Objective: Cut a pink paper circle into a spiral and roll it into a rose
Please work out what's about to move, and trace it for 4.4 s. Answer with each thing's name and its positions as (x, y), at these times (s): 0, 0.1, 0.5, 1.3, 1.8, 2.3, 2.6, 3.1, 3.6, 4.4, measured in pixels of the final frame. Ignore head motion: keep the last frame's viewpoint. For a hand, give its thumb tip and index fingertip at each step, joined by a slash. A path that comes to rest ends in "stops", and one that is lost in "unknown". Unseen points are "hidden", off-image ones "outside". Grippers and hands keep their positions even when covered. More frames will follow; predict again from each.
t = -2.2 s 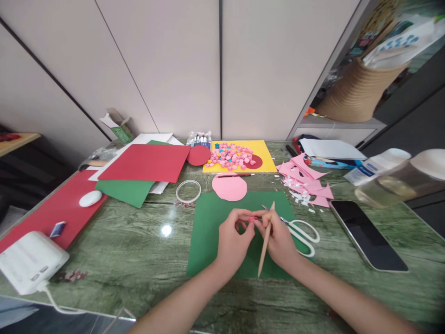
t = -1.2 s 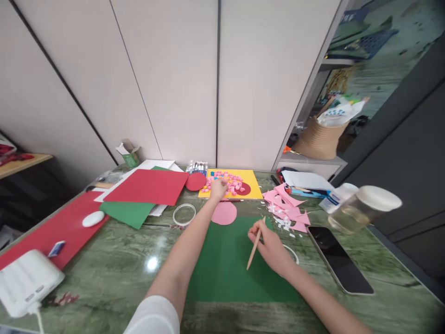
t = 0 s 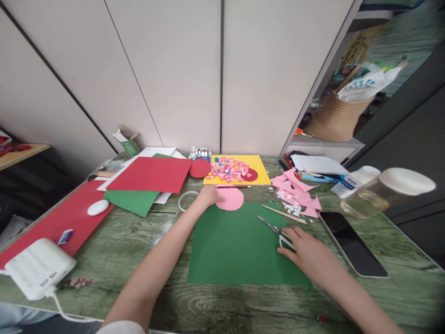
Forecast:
pink paper circle: (229, 198) (229, 198) (229, 198) (231, 196) (229, 196) (231, 172) (239, 187) (234, 210) (245, 228) (245, 221)
left hand: (220, 195)/(217, 192) (220, 194)/(217, 191) (219, 194)/(217, 191) (240, 206)/(234, 194) (237, 203)/(234, 197) (219, 173)/(218, 175) (221, 184)/(216, 191) (218, 204)/(215, 208) (229, 218)/(228, 222) (235, 229)/(234, 223)
right hand: (282, 246)/(283, 235) (284, 247)/(283, 234) (285, 247)/(282, 232) (286, 244)/(281, 232) (286, 244)/(281, 233) (299, 251)/(293, 242) (293, 245)/(295, 243) (285, 236)/(286, 235) (268, 236)/(272, 235) (272, 236)/(273, 243)

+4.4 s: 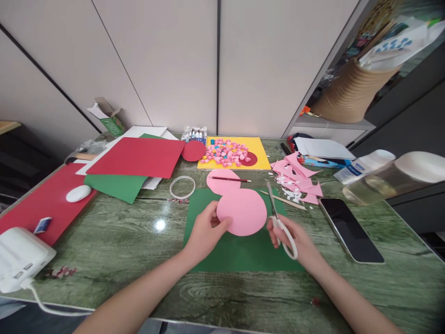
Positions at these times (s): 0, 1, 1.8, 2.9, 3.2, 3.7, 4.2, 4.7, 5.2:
pink paper circle: (242, 212) (233, 208) (231, 206) (233, 212) stops
white-handled scissors: (278, 221) (276, 230) stops
left hand: (231, 218)/(229, 211) (223, 210)/(221, 205) (222, 209)/(219, 201) (223, 212)/(222, 204) (223, 212)/(221, 204) (223, 212)/(222, 204) (223, 213)/(222, 204) (222, 212)/(222, 204) (220, 210)/(220, 204)
right hand: (272, 227)/(271, 232) (271, 234)/(271, 242) (269, 233)/(271, 242) (268, 235)/(269, 243) (269, 233)/(269, 244) (269, 234)/(270, 244) (269, 233)/(269, 244) (268, 234)/(270, 245) (267, 234)/(273, 246)

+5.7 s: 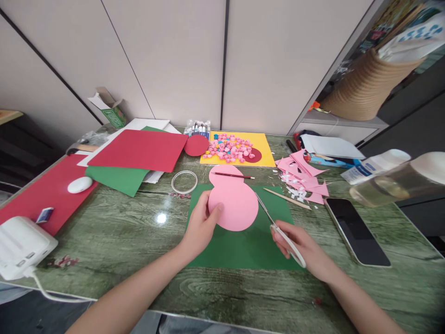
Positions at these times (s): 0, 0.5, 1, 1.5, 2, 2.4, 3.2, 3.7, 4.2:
pink paper circle: (234, 206) (239, 211) (250, 241) (256, 237) (238, 216) (237, 220) (237, 221) (234, 208) (234, 206)
white-handled scissors: (277, 229) (313, 198) (302, 206) (301, 224) (284, 234) (284, 236) stops
left hand: (221, 203)/(221, 199) (228, 206)/(226, 200) (243, 231)/(240, 220) (250, 240)/(246, 227) (230, 216)/(230, 202) (228, 219)/(231, 203) (228, 221)/(231, 206) (227, 209)/(225, 198) (231, 211)/(224, 197)
right hand: (272, 234)/(280, 245) (322, 196)/(302, 206) (305, 212)/(291, 217) (271, 231)/(282, 230) (279, 239)/(276, 246) (277, 240)/(278, 251) (276, 241)/(278, 252) (279, 239)/(279, 250) (274, 241)/(276, 251)

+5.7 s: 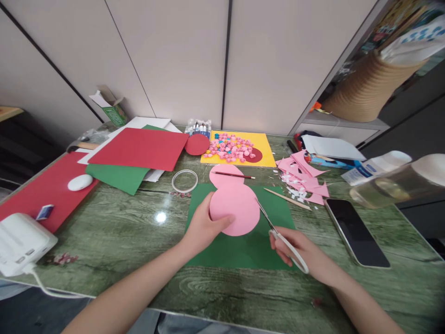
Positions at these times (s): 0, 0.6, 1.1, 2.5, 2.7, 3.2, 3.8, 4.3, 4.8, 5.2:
pink paper circle: (235, 210) (236, 214) (236, 209) (235, 212) (237, 216) (236, 212) (236, 217) (233, 214) (233, 215) (235, 219)
left hand: (234, 215)/(227, 198) (236, 218)/(232, 199) (233, 213)/(228, 196) (231, 214)/(230, 198) (233, 218)/(233, 199) (231, 214)/(229, 199) (231, 216)/(231, 204) (229, 212)/(226, 205) stops

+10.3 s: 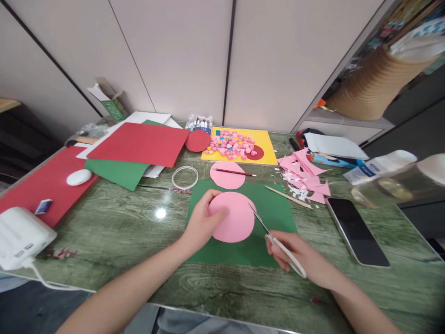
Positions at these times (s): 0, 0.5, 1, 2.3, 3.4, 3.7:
left hand: (228, 208)/(225, 202) (230, 213)/(228, 204) (230, 212)/(226, 203) (234, 213)/(229, 201) (232, 215)/(233, 197) (230, 211)/(228, 196)

